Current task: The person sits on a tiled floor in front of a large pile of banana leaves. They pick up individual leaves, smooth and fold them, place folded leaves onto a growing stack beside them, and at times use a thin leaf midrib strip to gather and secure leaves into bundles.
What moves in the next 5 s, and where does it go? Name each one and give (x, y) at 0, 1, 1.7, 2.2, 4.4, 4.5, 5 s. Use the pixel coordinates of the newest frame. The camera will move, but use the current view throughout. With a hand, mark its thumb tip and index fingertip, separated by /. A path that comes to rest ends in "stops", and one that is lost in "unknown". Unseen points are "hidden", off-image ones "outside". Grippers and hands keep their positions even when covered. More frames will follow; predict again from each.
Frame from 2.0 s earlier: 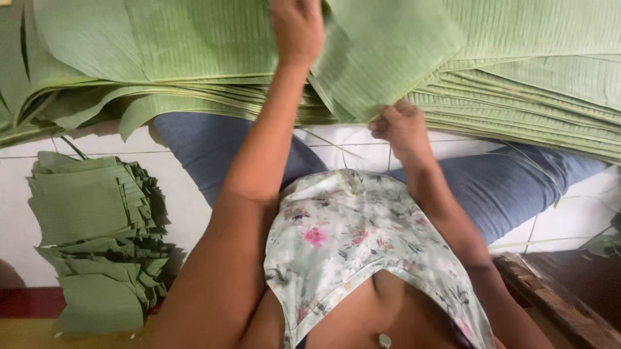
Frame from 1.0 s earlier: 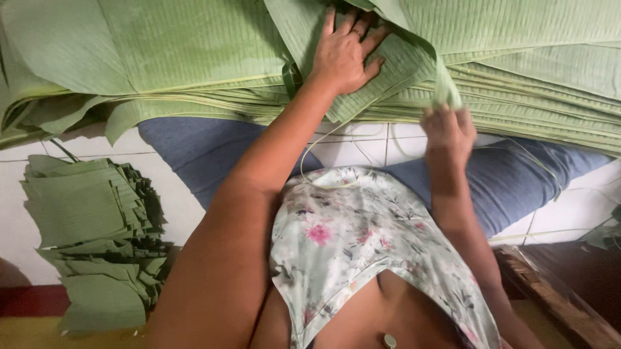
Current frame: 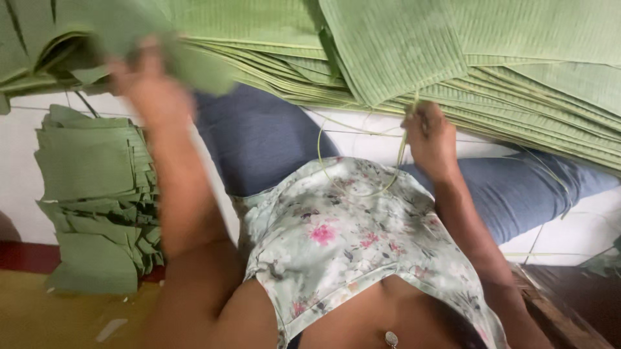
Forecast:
stack of rectangular banana leaf pieces: (393, 44) (409, 37) (396, 40) (375, 37) hidden hidden hidden
pointed banana leaf piece: hidden hidden hidden hidden (381, 31) (377, 29) (95, 80)
thin leaf midrib strip: (396, 170) (367, 142) hidden hidden hidden hidden hidden
left hand: (159, 60)/(122, 47) (382, 5)/outside (356, 48)/(347, 24) (352, 87)/(352, 92) (343, 70)/(331, 65) (336, 64)/(326, 56) (85, 132)/(73, 127)
right hand: (409, 116)/(410, 112) (348, 72)/(355, 69) (596, 160)/(611, 150) (426, 73)/(441, 64) outside outside (480, 52)/(495, 29)

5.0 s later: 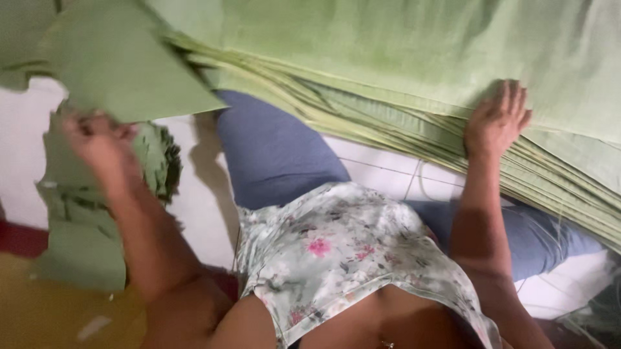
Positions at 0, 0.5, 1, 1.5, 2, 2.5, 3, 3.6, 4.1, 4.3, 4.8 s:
pointed banana leaf piece: (121, 66) (112, 156) (111, 149) (102, 143) (58, 151) outside hidden hidden hidden hidden hidden
long banana leaf: (456, 48) (456, 48) (456, 48) (456, 48) (456, 48) (456, 48) (468, 49) (484, 29) (506, 9) (502, 3) (483, 3)
broad dark green banana leaf piece: (85, 254) (85, 254) (85, 254) (85, 254) (85, 254) (85, 254) (51, 234) (69, 207) (59, 228) (49, 234) (45, 251)
left hand: (101, 114)/(89, 108) (76, 179)/(43, 177) (135, 141)/(99, 154) (125, 135)/(97, 147) (58, 142)/(64, 141) (11, 234)/(15, 250) (46, 206)/(24, 228) (87, 204)/(49, 233) (65, 214)/(48, 233) (56, 232)/(53, 237) (87, 230)/(28, 252)
right hand: (489, 98)/(505, 80) (495, 93)/(507, 76) (494, 92)/(511, 74) (494, 87)/(511, 69) (497, 79)/(516, 61) (502, 83)/(512, 64) (439, 91)/(427, 85) (509, 71)/(490, 68) (554, 48)/(535, 51) (557, 44)/(548, 41) (564, 50)/(549, 46)

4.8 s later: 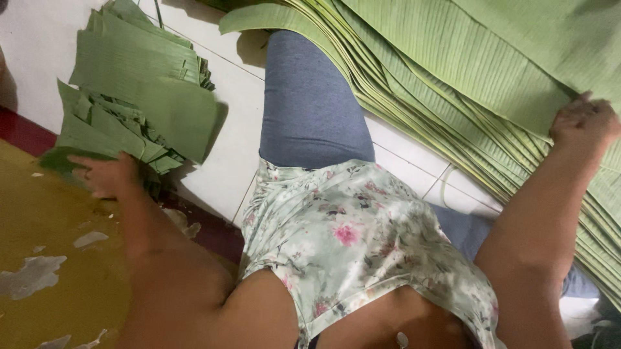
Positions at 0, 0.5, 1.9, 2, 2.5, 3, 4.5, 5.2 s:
long banana leaf: (553, 39) (527, 76) (515, 55) (516, 56) (537, 89) (548, 137) (552, 138) (537, 141)
thin leaf midrib strip: hidden hidden hidden hidden hidden hidden (393, 137) (465, 225)
broad dark green banana leaf piece: (82, 163) (88, 168) (128, 128) (124, 124) (118, 171) stops
left hand: (120, 154)/(63, 160) (203, 115)/(164, 89) (87, 138)/(71, 130) (76, 134)/(53, 126) (218, 46)/(195, 8) (468, 116)/(488, 105) (501, 88)/(506, 73) (474, 126)/(501, 123)
right hand: (613, 104)/(599, 97) outside/(612, 218) (607, 183)/(601, 190) (615, 186)/(611, 186) (603, 199)/(600, 209) (609, 216)/(595, 217) (417, 135)/(407, 136) (512, 181)/(500, 178)

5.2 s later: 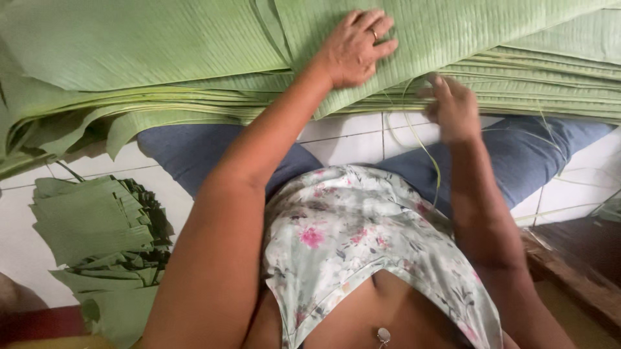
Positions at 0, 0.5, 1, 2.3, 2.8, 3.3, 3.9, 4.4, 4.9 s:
long banana leaf: (437, 29) (516, 33) (440, 29) (504, 23) (416, 36) (411, 40) (420, 30) (530, 46) (398, 41)
thin leaf midrib strip: (427, 150) (426, 177) (330, 119) (500, 141) (335, 138) (455, 149) (404, 95) (512, 181) (330, 150)
left hand: (372, 60)/(391, 39) (385, 69)/(397, 33) (363, 18)/outside (383, 64)/(393, 21) unknown
right hand: (437, 84)/(427, 88) (511, 99)/(501, 110) (331, 114)/(332, 128) (501, 90)/(500, 72) (337, 116)/(333, 126) (451, 157)/(448, 153) (431, 64)/(428, 64) (507, 125)/(509, 118) (329, 130)/(327, 132)

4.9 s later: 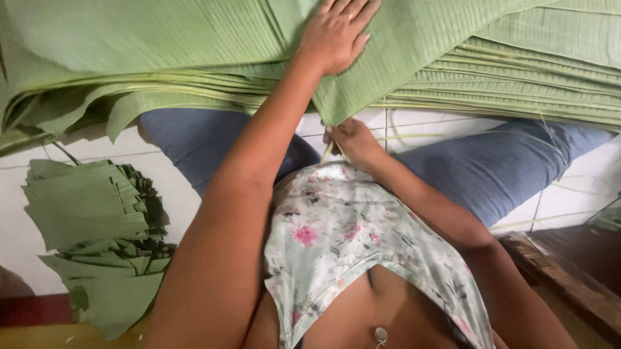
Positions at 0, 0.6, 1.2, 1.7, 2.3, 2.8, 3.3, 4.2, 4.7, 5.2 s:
long banana leaf: (408, 44) (413, 35) (499, 25) (415, 33) (408, 42) (460, 16) (423, 55) (394, 46) (444, 22) (407, 73)
thin leaf midrib strip: (332, 150) (441, 89) (475, 128) (352, 145) (454, 142) (427, 86) (397, 173) (442, 105) (410, 102) (402, 184)
left hand: (372, 33)/outside (371, 55)/(389, 33) (387, 62)/(391, 12) (367, 22)/outside (365, 47)/(385, 16) (384, 67)/(396, 42) outside (378, 54)/(395, 33) (390, 69)/(406, 43) unknown
right hand: (332, 130)/(330, 132) (456, 82)/(453, 72) (485, 96)/(481, 83) (347, 133)/(345, 137) (458, 121)/(459, 119) (440, 65)/(435, 70) (399, 154)/(394, 156) (457, 97)/(450, 87) (429, 72)/(433, 84) (406, 151)/(401, 152)

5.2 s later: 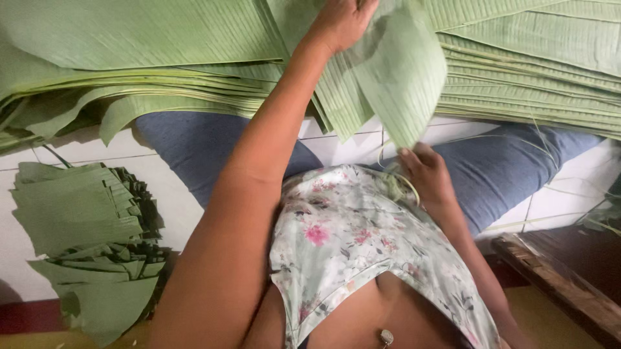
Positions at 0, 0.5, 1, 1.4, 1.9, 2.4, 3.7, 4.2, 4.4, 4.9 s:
long banana leaf: (403, 73) (366, 69) (368, 59) (453, 38) (478, 38) stops
stack of rectangular banana leaf pieces: (335, 73) (335, 73) (335, 73) (339, 48) (332, 45) (334, 47) (367, 55) outside hidden hidden
right hand: (401, 151)/(396, 152) (477, 156)/(477, 155) (481, 71)/(491, 54) (491, 45)/(508, 22) (386, 47)/(413, 19) (382, 61)/(396, 47) (388, 116)/(390, 105) outside unknown

